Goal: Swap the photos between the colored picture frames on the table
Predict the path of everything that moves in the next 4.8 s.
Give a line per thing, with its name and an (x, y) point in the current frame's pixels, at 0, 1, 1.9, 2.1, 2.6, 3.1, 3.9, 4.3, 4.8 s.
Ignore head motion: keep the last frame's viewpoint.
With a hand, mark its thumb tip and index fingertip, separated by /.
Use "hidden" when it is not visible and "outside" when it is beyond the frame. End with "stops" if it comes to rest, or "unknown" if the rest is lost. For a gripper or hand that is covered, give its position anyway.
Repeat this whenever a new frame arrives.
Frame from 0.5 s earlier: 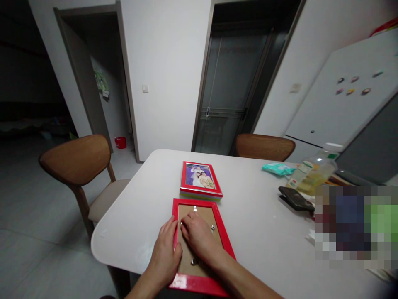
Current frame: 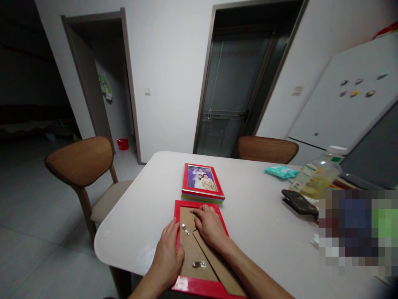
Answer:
red picture frame: (202, 243) (215, 246) (217, 244) (218, 247) (218, 248) (221, 247) stops
brown frame backing board: (200, 242) (171, 232) (148, 237) stops
photo of couple in red dress and dark suit: hidden (212, 242) (203, 226) (182, 230) (188, 239) (191, 226) (225, 247) (220, 242) (219, 243)
left hand: (177, 245)/(181, 223) (160, 224)/(163, 222) (213, 261)/(219, 230) (169, 241)/(166, 219) (172, 266)/(179, 244) (182, 252)/(189, 227) (204, 287)/(209, 250) outside/(217, 266) (137, 273)/(145, 243)
right hand: (197, 216)/(194, 210) (224, 235)/(222, 219) (235, 231)/(236, 210) (241, 235)/(240, 218) (232, 234)/(229, 220) (202, 220)/(197, 209) (233, 226)/(230, 212) (227, 226)/(227, 219) (190, 248)/(186, 233)

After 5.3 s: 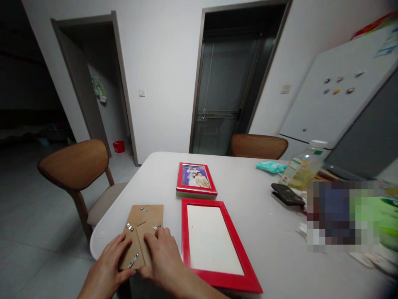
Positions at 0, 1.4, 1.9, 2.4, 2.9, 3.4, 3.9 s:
brown frame backing board: (142, 235) (207, 234) stops
left hand: (132, 265)/(132, 242) (209, 286)/(202, 257) (208, 286)/(202, 255) (208, 287)/(202, 262) (205, 288)/(200, 267) (203, 286)/(198, 269) (206, 286)/(198, 270)
right hand: (144, 272)/(146, 240) (221, 232)/(217, 226) (226, 233)/(219, 228) (228, 230)/(222, 231) (227, 239)/(220, 233) (214, 271)/(205, 269) (192, 225)/(190, 232)

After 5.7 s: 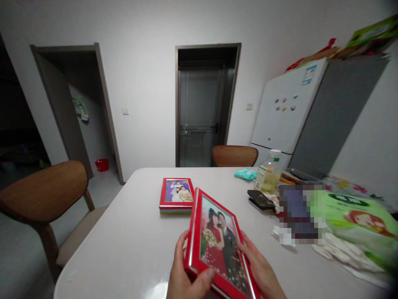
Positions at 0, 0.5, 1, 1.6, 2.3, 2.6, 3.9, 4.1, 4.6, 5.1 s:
red picture frame: (219, 245) (247, 236) (244, 238) stops
photo of couple in red dress and dark suit: (220, 245) (247, 235) (244, 236) stops
red picture frame: (178, 193) (178, 193) (177, 193) (170, 226) (185, 262) (182, 261) stops
brown frame backing board: hidden hidden hidden hidden (183, 258) (178, 257) (178, 257) (178, 257) (178, 257) (175, 255)
purple wedding photo: (178, 192) (178, 192) (177, 192) (172, 226) hidden hidden hidden hidden hidden hidden
left hand: (212, 273)/(190, 234) (231, 279)/(231, 246) (188, 249)/(183, 235) (171, 247)/(168, 234) outside/(186, 280) outside/(175, 291) outside outside outside (169, 291)/(163, 258)
right hand: (237, 238)/(232, 226) (258, 224)/(257, 219) (185, 211)/(181, 198) (188, 227)/(185, 212) (205, 256)/(202, 237) (199, 248)/(194, 242) (161, 248)/(162, 253) (167, 241)/(167, 243) (176, 239)/(174, 228) (190, 261)/(185, 246)

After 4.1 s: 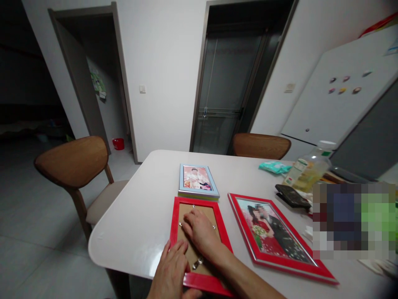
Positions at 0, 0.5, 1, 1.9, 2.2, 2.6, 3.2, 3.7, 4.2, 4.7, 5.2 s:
red picture frame: (199, 238) (200, 239) (201, 241) (210, 240) (208, 242) (206, 240) stops
brown frame backing board: (199, 236) (199, 236) (199, 235) (151, 234) (145, 234) stops
purple wedding photo: hidden hidden hidden (211, 238) (208, 235) (179, 227) (173, 234) (170, 230) (207, 233) stops
left hand: (197, 294)/(191, 275) (195, 295)/(192, 273) (191, 266)/(185, 235) (140, 230)/(136, 212) (227, 281)/(222, 237) (168, 239)/(165, 214) (152, 257)/(155, 238) (171, 265)/(184, 232) (193, 241)/(181, 217) (196, 275)/(201, 247) (194, 277)/(200, 250)
right hand: (187, 220)/(186, 222) (197, 220)/(194, 210) (212, 243)/(206, 228) (230, 228)/(229, 207) (227, 223)/(232, 205) (227, 228)/(227, 209) (221, 229)/(218, 216) (184, 225)/(184, 202) (218, 223)/(213, 209) (216, 220)/(209, 207) (217, 224)/(218, 217)

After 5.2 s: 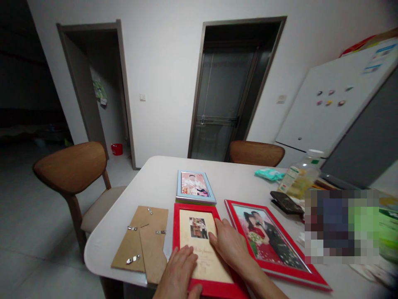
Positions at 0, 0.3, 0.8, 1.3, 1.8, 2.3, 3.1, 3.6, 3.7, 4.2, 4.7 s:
brown frame backing board: (143, 238) (146, 240) (156, 235) (202, 241) (199, 238) stops
left hand: (191, 285)/(197, 257) (131, 283)/(137, 247) (145, 269)/(145, 246) (193, 277)/(196, 257) (187, 269)/(194, 256) (190, 272)/(195, 261) (197, 293)/(193, 270) (194, 294)/(192, 265) (195, 294)/(193, 263) (194, 293)/(192, 266) (195, 295)/(192, 270)
right hand: (214, 231)/(215, 224) (176, 246)/(173, 231) (171, 264)/(162, 232) (223, 269)/(211, 249) (212, 264)/(204, 242) (211, 263)/(205, 246) (212, 243)/(207, 235) (206, 279)/(196, 276) (204, 273)/(193, 268) (181, 229)/(180, 234) (180, 229)/(180, 236)

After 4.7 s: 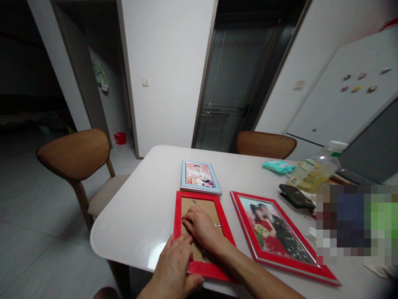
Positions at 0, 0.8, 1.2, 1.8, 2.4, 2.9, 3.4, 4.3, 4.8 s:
red picture frame: (203, 232) (203, 231) (228, 213) (283, 223) (279, 229) stops
brown frame backing board: (202, 229) (202, 228) (218, 206) hidden hidden hidden hidden hidden hidden
light blue picture frame: (200, 176) (200, 176) (200, 176) (200, 176) (200, 175) (192, 194) (208, 227) (198, 230) (196, 231)
left hand: (199, 281)/(196, 258) (201, 277)/(193, 257) (227, 256)/(220, 241) (271, 252)/(265, 226) (208, 224)/(202, 206) (191, 204)/(191, 199) (209, 273)/(223, 251) (189, 274)/(195, 259) (189, 276)/(190, 263)
right hand: (185, 219)/(185, 225) (210, 196)/(208, 196) (223, 220)/(211, 226) (299, 220)/(290, 214) (209, 195)/(207, 184) (194, 219)/(190, 210) (232, 221)/(225, 201) (216, 236)/(210, 228) (213, 221)/(206, 218)

